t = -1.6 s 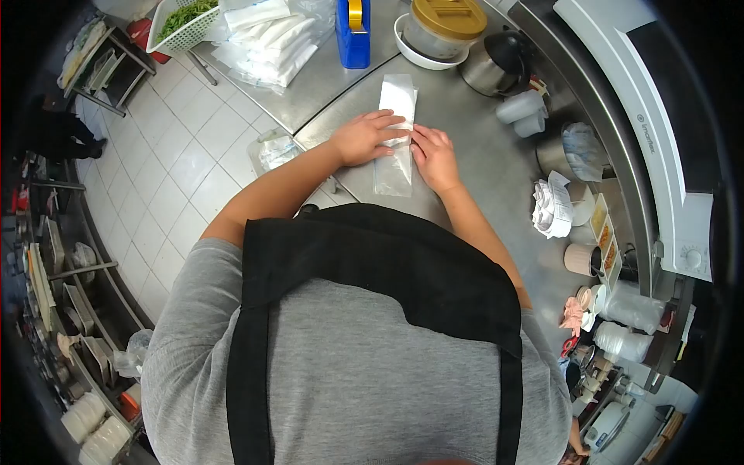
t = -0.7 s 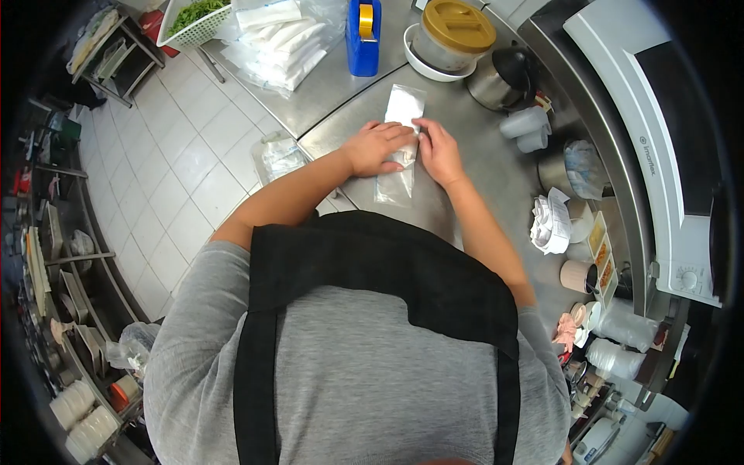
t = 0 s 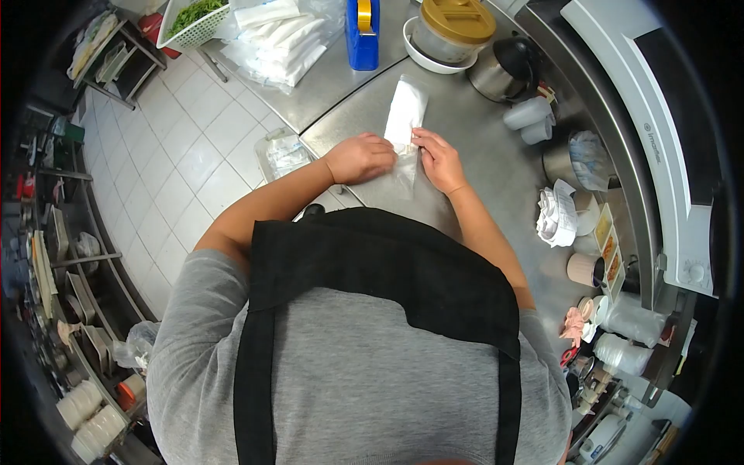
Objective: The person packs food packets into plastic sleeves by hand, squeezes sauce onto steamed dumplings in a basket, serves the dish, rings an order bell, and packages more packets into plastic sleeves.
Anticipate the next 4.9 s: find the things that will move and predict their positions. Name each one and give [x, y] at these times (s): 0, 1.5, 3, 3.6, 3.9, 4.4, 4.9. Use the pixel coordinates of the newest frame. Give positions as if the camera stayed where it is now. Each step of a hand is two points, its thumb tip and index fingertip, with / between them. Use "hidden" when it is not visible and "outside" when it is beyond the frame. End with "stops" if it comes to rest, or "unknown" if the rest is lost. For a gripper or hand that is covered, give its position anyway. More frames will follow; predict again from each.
clear plastic sleeve with white packet: [405, 128] [403, 119] [403, 122] [406, 122] [405, 118] [407, 116] [406, 111]
left hand: [385, 166]/[393, 162] [382, 150]/[395, 137] [375, 166]/[401, 158] [379, 168]/[400, 158] [382, 167]/[397, 156] [400, 122]/[389, 127] [398, 116]/[390, 107]
right hand: [426, 152]/[416, 141] [414, 165]/[419, 148] [419, 164]/[417, 147] [420, 167]/[412, 151] [417, 170]/[410, 159] [414, 137]/[417, 141] [407, 122]/[419, 124]

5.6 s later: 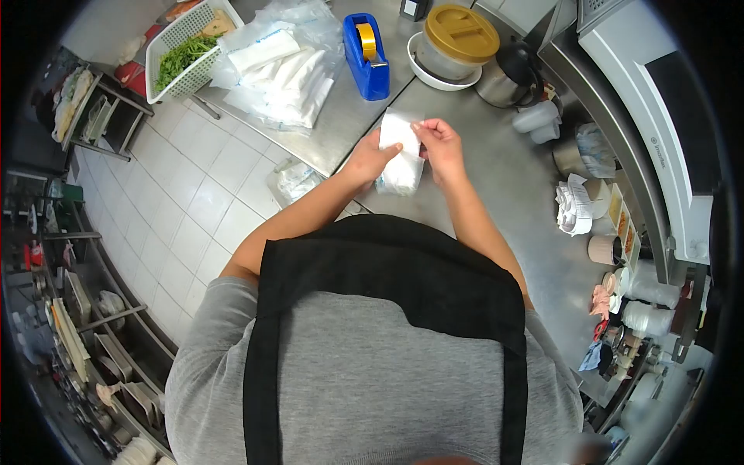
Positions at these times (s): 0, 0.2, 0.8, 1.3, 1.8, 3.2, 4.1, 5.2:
clear plastic sleeve with white packet: [401, 151] [388, 147] [359, 126] [375, 126] [379, 127] [310, 109] [313, 111] [375, 119]
left hand: [403, 147]/[403, 134] [388, 141]/[388, 128] [351, 115]/[362, 110] [372, 134]/[374, 111] [375, 136]/[380, 114] [316, 115]/[322, 106] [320, 113]/[326, 97] [371, 123]/[381, 104]
right hand: [412, 127]/[419, 125] [407, 121]/[414, 122] [376, 144]/[383, 133] [388, 137]/[393, 128] [387, 135]/[392, 135] [371, 52]/[376, 63] [390, 94]/[393, 97] [428, 112]/[444, 113]

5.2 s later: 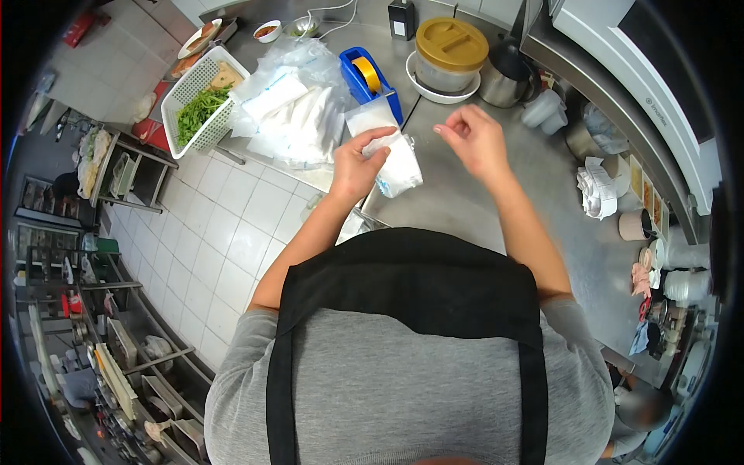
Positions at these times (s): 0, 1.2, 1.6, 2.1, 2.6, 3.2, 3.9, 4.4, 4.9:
clear plastic sleeve with white packet: [387, 149] [434, 149] [516, 168] [509, 172] stops
clear plastic sleeve with white packet: hidden [268, 93] [265, 83] [280, 90] [363, 153] [409, 155] [409, 181] [408, 171] [417, 169]
left hand: [387, 151]/[392, 131] [413, 178]/[398, 130] [244, 94]/[224, 100] [243, 98]/[241, 97] [312, 148]/[306, 144] [347, 141]/[342, 137] [362, 196]/[370, 196] [364, 162]/[360, 167] [413, 177]/[417, 154]
right hand: [436, 131]/[451, 128] [450, 147]/[446, 141] [535, 156]/[556, 150] [389, 105]/[395, 55] [476, 105]/[476, 88] [501, 131]/[504, 119] [463, 207]/[462, 206] [461, 170]/[464, 174] [469, 160]/[472, 160]

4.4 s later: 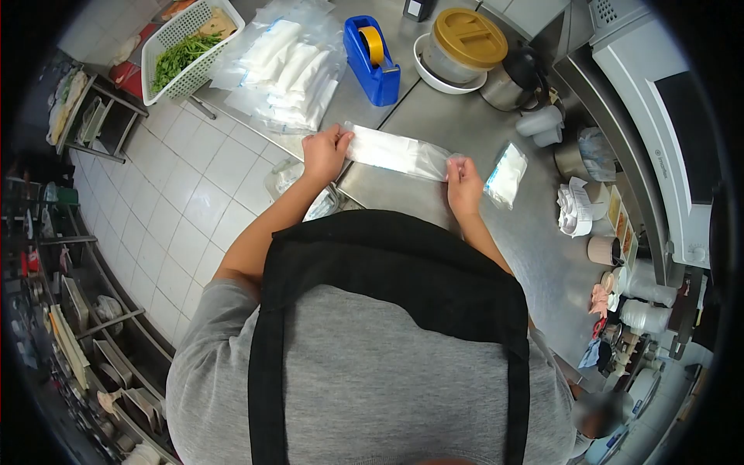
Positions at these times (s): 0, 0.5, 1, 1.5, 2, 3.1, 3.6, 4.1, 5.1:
clear plastic sleeve with white packet: [398, 153] [406, 153] [409, 153] [427, 163] [429, 169] stops
left hand: [350, 136]/[344, 140] [399, 160]/[408, 137] [399, 163]/[406, 136] [414, 148]/[436, 138] [432, 164]/[447, 154] [433, 167]/[449, 158] unknown
right hand: [449, 163]/[451, 167] [458, 154]/[461, 155] [436, 156]/[444, 142] [434, 197]/[440, 194] [442, 221]/[447, 200] [429, 221]/[445, 204] [452, 226]/[462, 214] [453, 239]/[453, 234] [429, 232]/[431, 222]

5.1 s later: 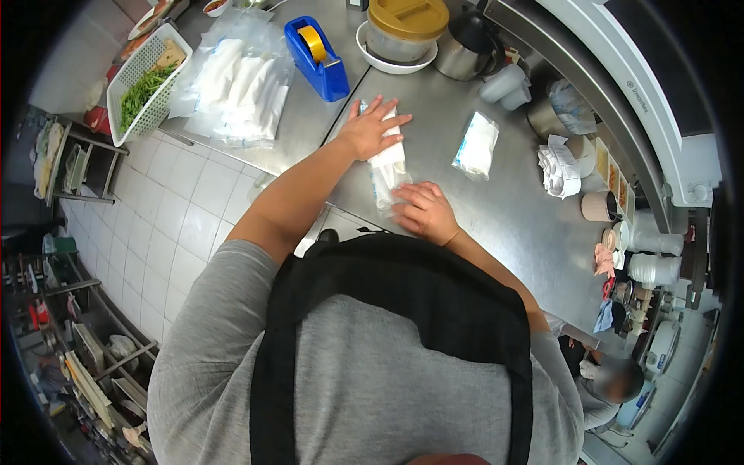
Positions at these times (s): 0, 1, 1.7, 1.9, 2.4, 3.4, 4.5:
clear plastic sleeve with white packet: [386, 157] [389, 157] [387, 141] [385, 134] [383, 130] [371, 131] [276, 112]
left hand: [398, 138]/[408, 118] [398, 156]/[405, 151] [376, 182]/[381, 175] [382, 193]/[385, 179] [377, 152]/[368, 152] [362, 143]/[338, 111] [277, 126]/[271, 88]
right hand: [399, 217]/[399, 207] [419, 195]/[405, 184] [419, 194]/[405, 174] [409, 178]/[403, 171] [394, 156]/[402, 156] [375, 135]/[380, 134] [331, 52]/[334, 60]

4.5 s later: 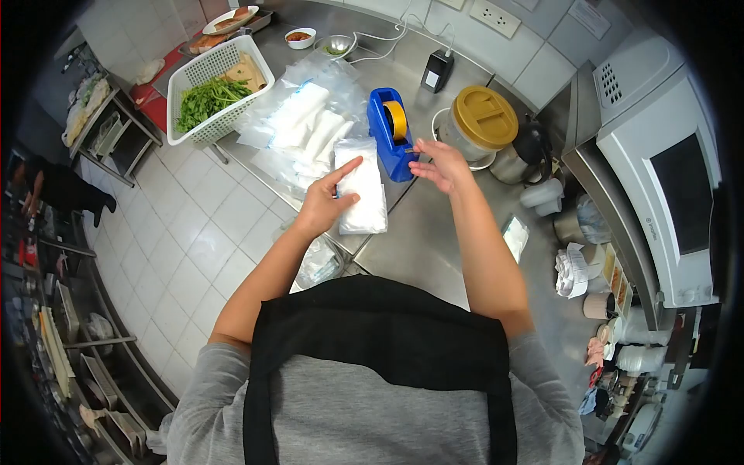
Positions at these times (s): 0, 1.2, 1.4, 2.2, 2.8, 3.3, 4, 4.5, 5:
clear plastic sleeve with white packet: [360, 186] [424, 189] [449, 197] [459, 217] [486, 258] [525, 245] [543, 243] [537, 248] [537, 248]
clear plastic sleeve with white packet: hidden hidden hidden [305, 114] [305, 114] [305, 114] [294, 107] [303, 91] [364, 182]
left hand: [358, 199]/[361, 161] [413, 197]/[425, 163] [433, 210]/[451, 179] [442, 219]/[443, 181] [470, 274]/[473, 225] [450, 256]/[443, 211] [254, 112]/[237, 116] [265, 79]/[264, 78] [282, 140]/[290, 138]
right hand: [417, 140]/[415, 147] [434, 206]/[452, 210] [443, 213]/[469, 217] [457, 231]/[457, 225] [487, 267]/[511, 253] [496, 256]/[511, 241] [514, 257]/[530, 246] [493, 259]/[505, 246] [415, 157]/[411, 128]

